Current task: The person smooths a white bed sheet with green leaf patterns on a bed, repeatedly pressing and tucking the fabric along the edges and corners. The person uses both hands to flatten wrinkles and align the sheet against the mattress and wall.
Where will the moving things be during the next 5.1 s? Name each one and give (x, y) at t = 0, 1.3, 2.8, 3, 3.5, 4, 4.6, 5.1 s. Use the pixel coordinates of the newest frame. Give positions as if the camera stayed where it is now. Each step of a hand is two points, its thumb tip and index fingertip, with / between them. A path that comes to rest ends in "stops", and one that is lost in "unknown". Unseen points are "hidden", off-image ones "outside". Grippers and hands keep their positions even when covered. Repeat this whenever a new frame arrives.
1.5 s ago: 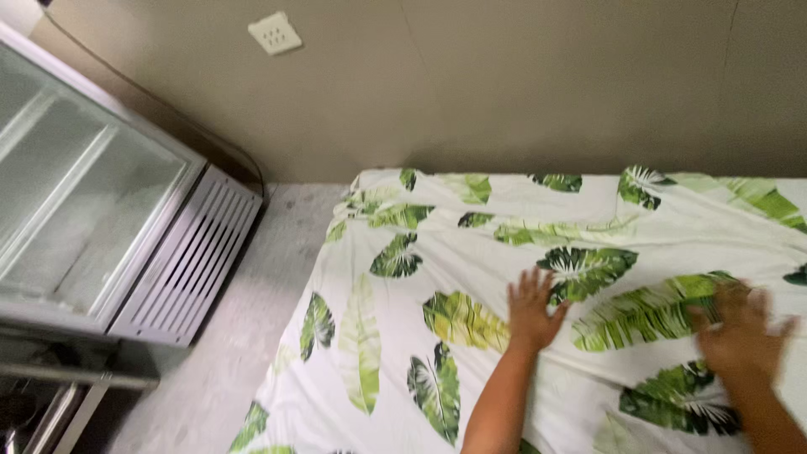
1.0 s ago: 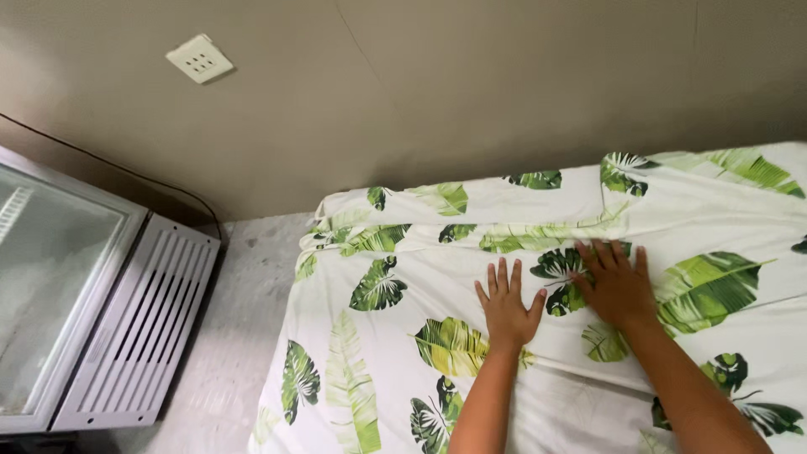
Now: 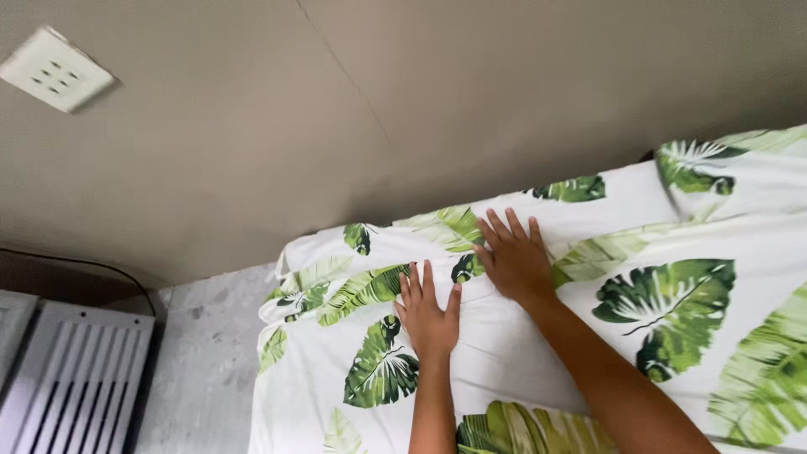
white bed sheet with green leaf pattern: (555, 315) (516, 310) (412, 303) (410, 307) (381, 307) (391, 302) (365, 304) (371, 303)
left hand: (457, 287)/(425, 262) (443, 309)/(412, 275) (398, 326)/(378, 299) (385, 328)/(366, 304) (358, 323)/(335, 305) (332, 311)/(310, 300) (329, 312)/(310, 303) (325, 315)/(301, 308)
right hand: (475, 249)/(480, 217) (448, 203)/(444, 195) (315, 244)/(312, 226) (312, 224)/(313, 219) (268, 223)/(271, 222) (302, 234)/(305, 225) (236, 200)/(259, 193) (253, 230)/(274, 217)

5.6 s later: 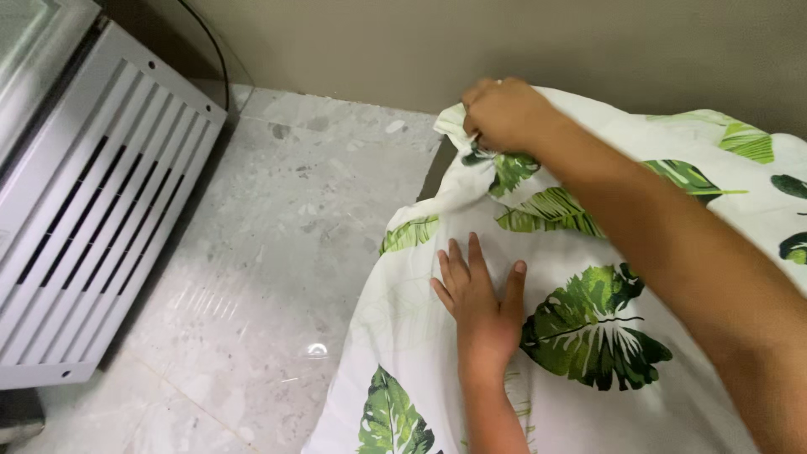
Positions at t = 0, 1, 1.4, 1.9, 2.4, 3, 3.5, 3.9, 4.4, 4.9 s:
white bed sheet with green leaf pattern: (555, 277) (558, 273) (566, 270) (567, 280) (668, 308) (758, 436) outside outside outside outside
left hand: (520, 265)/(471, 235) (521, 265)/(472, 236) (518, 263)/(472, 236) (525, 263)/(479, 230) (542, 271)/(528, 228) (585, 299)/(537, 255) (727, 443)/(685, 375) outside outside outside
right hand: (483, 144)/(469, 129) (524, 117)/(555, 114) (589, 56)/(590, 64) (490, 173)/(502, 127) (541, 234)/(554, 189) (622, 321)/(651, 267) (735, 443)/(743, 379) outside outside outside

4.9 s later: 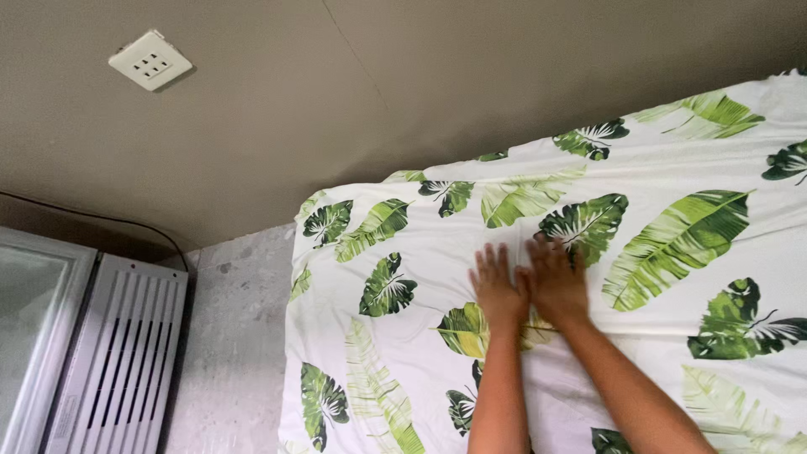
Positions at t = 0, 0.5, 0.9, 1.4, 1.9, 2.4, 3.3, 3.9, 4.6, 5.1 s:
white bed sheet with green leaf pattern: (567, 290) (553, 294) (562, 300) (592, 293) (590, 278) (581, 235) (596, 268) (582, 266) (620, 285) (595, 281)
left hand: (519, 269)/(500, 244) (444, 301)/(419, 286) (470, 309)/(447, 289) (554, 296)/(531, 271) (562, 256)/(546, 233) (549, 242)/(536, 220) (573, 224)/(563, 200) (568, 240)/(554, 216) (570, 255)/(565, 229) (584, 272)/(568, 249)
right hand: (523, 269)/(532, 241) (452, 305)/(451, 278) (476, 312)/(472, 284) (562, 299)/(560, 269) (570, 258)/(566, 231) (554, 244)/(553, 217) (579, 227)/(581, 201) (572, 243)/(580, 215) (575, 263)/(587, 234) (589, 270)/(595, 237)

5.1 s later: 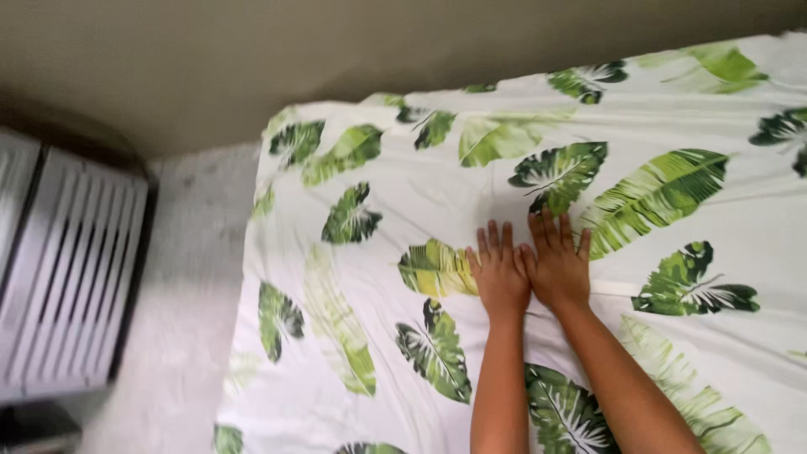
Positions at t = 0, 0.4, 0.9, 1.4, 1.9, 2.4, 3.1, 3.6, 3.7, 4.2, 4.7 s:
white bed sheet with green leaf pattern: (530, 259) (493, 278) (498, 293) (546, 299) (518, 298) (478, 358) outside outside outside outside outside
left hand: (520, 249)/(507, 225) (525, 275)/(512, 249) (507, 292)/(504, 262) (502, 294)/(493, 260) (498, 288)/(497, 257) (495, 300)/(493, 269) (470, 419)/(464, 386) outside outside outside outside
right hand: (525, 247)/(536, 214) (528, 257)/(536, 223) (511, 284)/(525, 251) (506, 293)/(514, 263) (502, 285)/(510, 258) (499, 303)/(511, 276) (474, 430)/(484, 392) outside outside outside outside

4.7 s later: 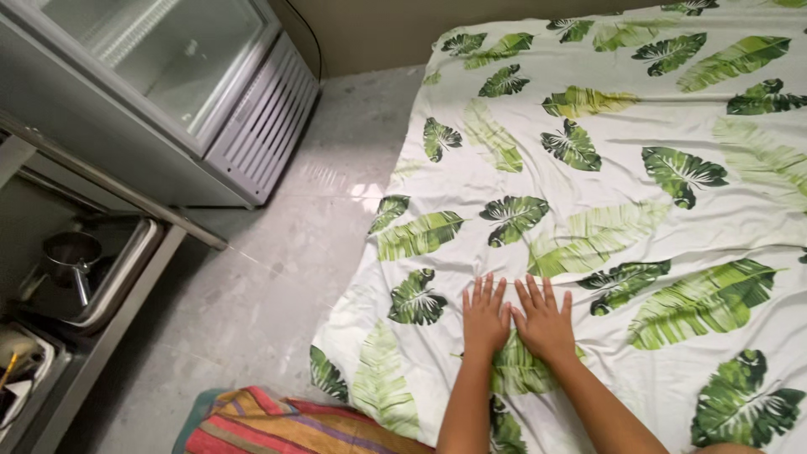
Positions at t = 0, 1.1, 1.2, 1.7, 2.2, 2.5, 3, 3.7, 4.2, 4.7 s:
white bed sheet with green leaf pattern: (586, 227) (566, 225) (573, 222) (597, 235) (610, 235) (611, 227) (580, 225) (581, 223) (572, 236) (617, 211)
left hand: (509, 304)/(503, 279) (467, 299)/(433, 283) (460, 296)/(433, 285) (424, 313)/(419, 308) (412, 311)/(408, 311) (420, 308)/(414, 311) (411, 278)/(399, 285) (370, 291)/(366, 294) (486, 324)/(468, 301) (499, 324)/(485, 299)
right hand: (513, 309)/(519, 279) (497, 307)/(503, 276) (497, 305)/(502, 274) (497, 302)/(502, 276) (496, 301)/(499, 275) (499, 300)/(501, 275) (500, 303)/(501, 276) (500, 304)/(500, 276) (495, 318)/(499, 288) (504, 327)/(503, 297)

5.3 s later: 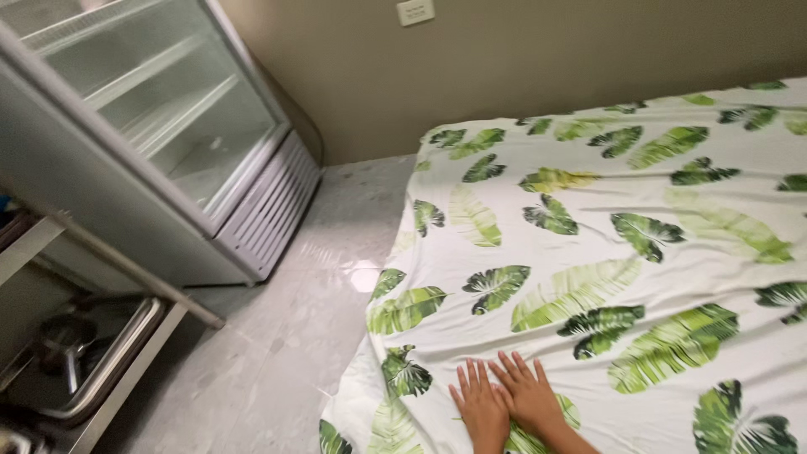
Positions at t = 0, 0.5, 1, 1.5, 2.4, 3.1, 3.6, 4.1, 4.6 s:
white bed sheet with green leaf pattern: (586, 271) (632, 317) (687, 326) (717, 314) (698, 330) (696, 332) (693, 320) (689, 314) (696, 310)
left hand: (495, 384)/(479, 359) (552, 398)/(532, 367) (549, 389)/(529, 359) (548, 382)/(528, 352) (553, 388)/(533, 356) (556, 395)/(538, 364) (559, 399)/(543, 366) stops
right hand: (498, 386)/(492, 358) (597, 370)/(601, 339) (665, 361)/(695, 338) (606, 346)/(616, 320) outside outside outside outside outside

